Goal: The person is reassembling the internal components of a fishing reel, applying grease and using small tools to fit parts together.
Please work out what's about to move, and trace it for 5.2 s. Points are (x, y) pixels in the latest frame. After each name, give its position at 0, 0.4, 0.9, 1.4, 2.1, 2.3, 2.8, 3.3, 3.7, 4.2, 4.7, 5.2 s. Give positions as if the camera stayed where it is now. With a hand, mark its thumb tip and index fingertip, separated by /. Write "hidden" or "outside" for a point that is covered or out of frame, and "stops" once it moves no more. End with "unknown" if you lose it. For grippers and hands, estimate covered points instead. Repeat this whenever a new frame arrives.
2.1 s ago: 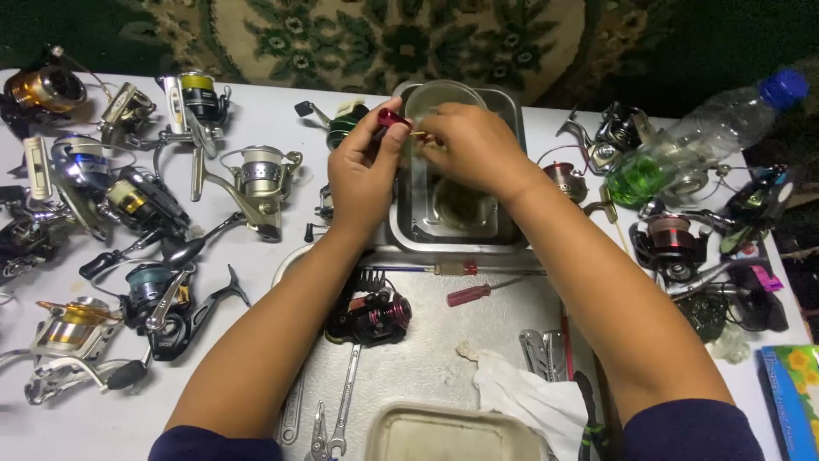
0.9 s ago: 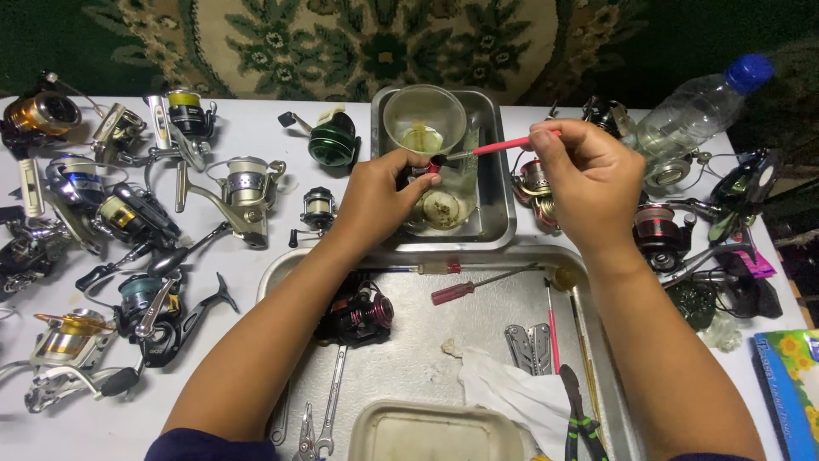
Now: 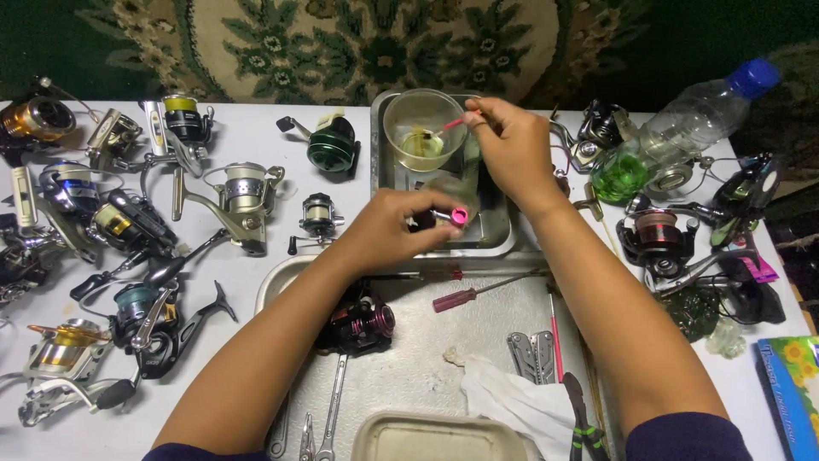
red metal reel handle part: (456, 216) (454, 223) (448, 175) (448, 183) (450, 184) (450, 185) (443, 187) (450, 183) (451, 185) (449, 197) stops
small red-handled brush: (453, 124) (451, 142) stops
thin wooden stick: (554, 113) (564, 109) (531, 124) (508, 140) (481, 159) (482, 155) (488, 161) (494, 167) (495, 156) (488, 163) (496, 173) (492, 194)
left hand: (457, 238)/(463, 210) (459, 242)/(465, 222) (449, 190)/(452, 167) (449, 198)/(453, 176) (448, 194)/(455, 172) (449, 195)/(456, 173) (449, 194)/(457, 171) (446, 193)/(452, 170) (448, 196)/(455, 174) (448, 205)/(457, 182) (450, 205)/(460, 183) (450, 210)/(462, 192)
right hand: (469, 115)/(467, 102) (537, 116)/(502, 123) (502, 133)/(496, 119) (461, 174)/(457, 166) (459, 163)/(455, 159) (460, 159)/(459, 155) (451, 171)/(449, 170) (470, 164)/(468, 162) (471, 157)/(471, 156) (461, 166)/(462, 164) (465, 175)/(468, 171) (460, 187)/(461, 189)

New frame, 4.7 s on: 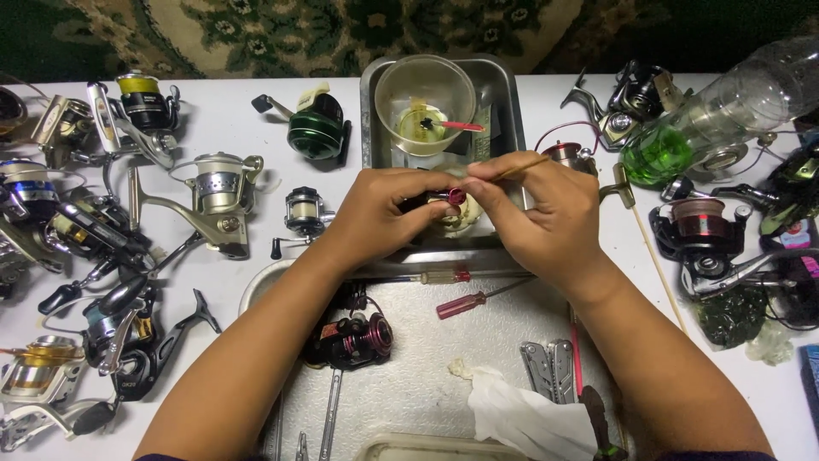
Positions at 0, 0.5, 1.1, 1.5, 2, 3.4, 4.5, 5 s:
red metal reel handle part: (453, 197) (455, 203) (450, 182) (431, 155) (443, 168) (453, 190) stops
thin wooden stick: (509, 173) (505, 202) (559, 174) (538, 167) (536, 175) (517, 214) (521, 212) (534, 203)
left hand: (453, 206)/(465, 181) (453, 211)/(468, 191) (457, 194)/(461, 168) (426, 146)/(434, 129) (439, 166)/(461, 138) (450, 201)/(470, 168) (464, 208)/(474, 174) (468, 211)/(482, 176)
right hand: (471, 176)/(475, 171) (464, 193)/(465, 197) (507, 176)/(512, 167) (491, 164)/(492, 156) (493, 173)/(493, 163) (475, 193)/(469, 181) (480, 192)/(470, 196) (496, 189)/(497, 191)

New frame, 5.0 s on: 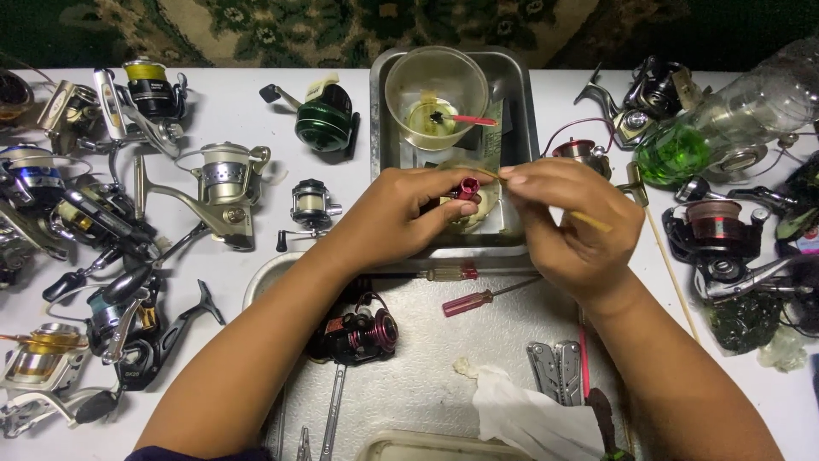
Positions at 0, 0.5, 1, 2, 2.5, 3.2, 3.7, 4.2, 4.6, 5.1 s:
thin wooden stick: (548, 201) (532, 213) (542, 211) (519, 197) (522, 207) (536, 214) (534, 226) (532, 224) (543, 244) (533, 244)
left hand: (478, 207)/(494, 172) (475, 205)/(489, 171) (462, 203)/(485, 173) (459, 196)/(476, 176) (463, 193)/(474, 179) (453, 195)/(471, 168) (459, 191)/(472, 167) (462, 197)/(483, 174) stops
right hand: (509, 185)/(509, 188) (486, 193)/(482, 194) (500, 194)/(500, 195) (487, 190)/(482, 190) (484, 193)/(478, 198) (493, 190)/(494, 192) (483, 198)/(488, 199) (483, 199)/(478, 204) (490, 212)/(486, 215) (485, 213)/(478, 214)

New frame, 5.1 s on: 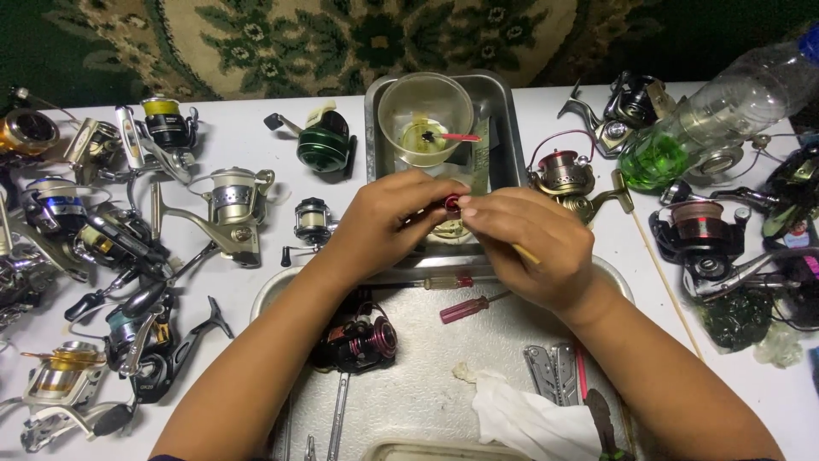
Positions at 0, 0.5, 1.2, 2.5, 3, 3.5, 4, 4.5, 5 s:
thin wooden stick: (512, 245) (519, 243) (499, 265) (507, 221) (510, 222) (523, 213) (536, 203) (495, 233) (536, 193)
left hand: (451, 209)/(469, 185) (450, 211)/(468, 188) (448, 209)/(466, 188) (443, 201)/(453, 190) (441, 198)/(453, 189) (444, 209)/(451, 192) (452, 220)/(459, 200) stops
right hand: (467, 219)/(460, 220) (471, 221)/(466, 224) (460, 233)/(445, 238) (468, 207)/(458, 213) (469, 207)/(464, 212) (470, 212)/(460, 219) (489, 195)/(484, 197) (463, 213)/(453, 218) (491, 192)/(488, 197)

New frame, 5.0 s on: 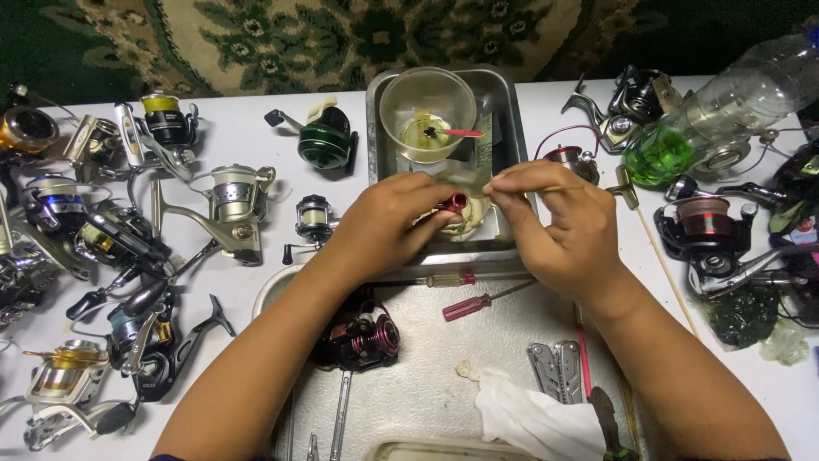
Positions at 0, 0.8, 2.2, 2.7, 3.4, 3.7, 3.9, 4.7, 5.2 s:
thin wooden stick: (543, 190) (543, 216) (528, 223) (526, 226) (523, 245) (525, 243) (527, 242) (546, 201) (558, 176)
left hand: (455, 216)/(464, 197) (464, 219)/(473, 195) (454, 209)/(471, 198) (451, 205)/(467, 192) (456, 209)/(470, 193) (456, 213)/(470, 194) (456, 212)/(471, 193) (452, 203)/(470, 187) (432, 186)/(458, 159)
right hand: (497, 188)/(493, 193) (484, 204)/(481, 202) (486, 221)/(475, 218) (481, 225)/(472, 221) (474, 227)/(463, 229) (478, 228)/(470, 230) (475, 223)/(464, 227) (470, 224)/(460, 226) (514, 182)/(519, 171)

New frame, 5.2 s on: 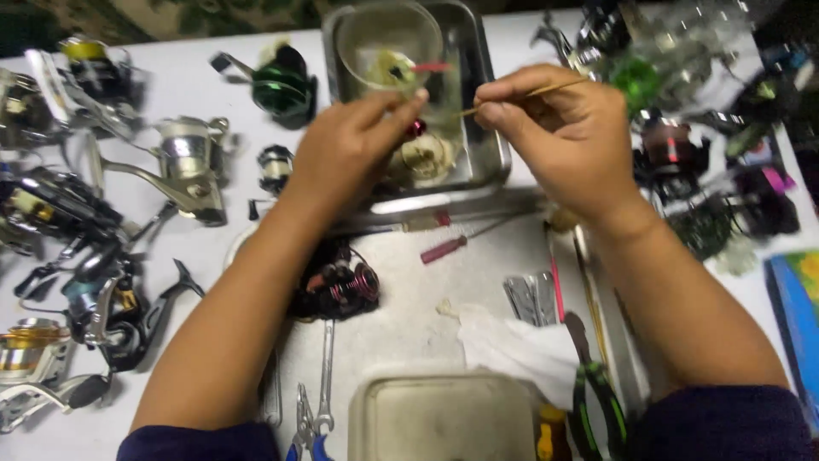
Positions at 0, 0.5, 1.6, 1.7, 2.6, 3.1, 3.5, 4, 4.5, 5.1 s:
red metal reel handle part: (416, 128) (411, 130) (413, 122) (413, 124) (416, 125) (419, 124) (421, 124) (411, 110) stops
thin wooden stick: (525, 96) (593, 292) (540, 303) stops
white tissue: (518, 348) (518, 348) (524, 249) (504, 219) hidden hidden hidden (528, 100) (465, 190) hidden
left hand: (398, 127)/(422, 92) (402, 128)/(423, 100) (411, 128)/(415, 104) (411, 128)/(413, 106) (409, 128)/(413, 109) (401, 122)/(408, 109) (402, 121)/(410, 101) (400, 118)/(401, 99) (390, 110)/(406, 91) (395, 120)/(404, 94)
right hand: (481, 108)/(485, 95) (571, 300)/(575, 290) (491, 202)/(477, 181) (471, 167)/(460, 149) (434, 132)/(422, 126) (428, 141)/(418, 125) (435, 133)/(420, 128) (427, 112)/(419, 113) (427, 121)/(423, 117) (432, 119)/(424, 118)

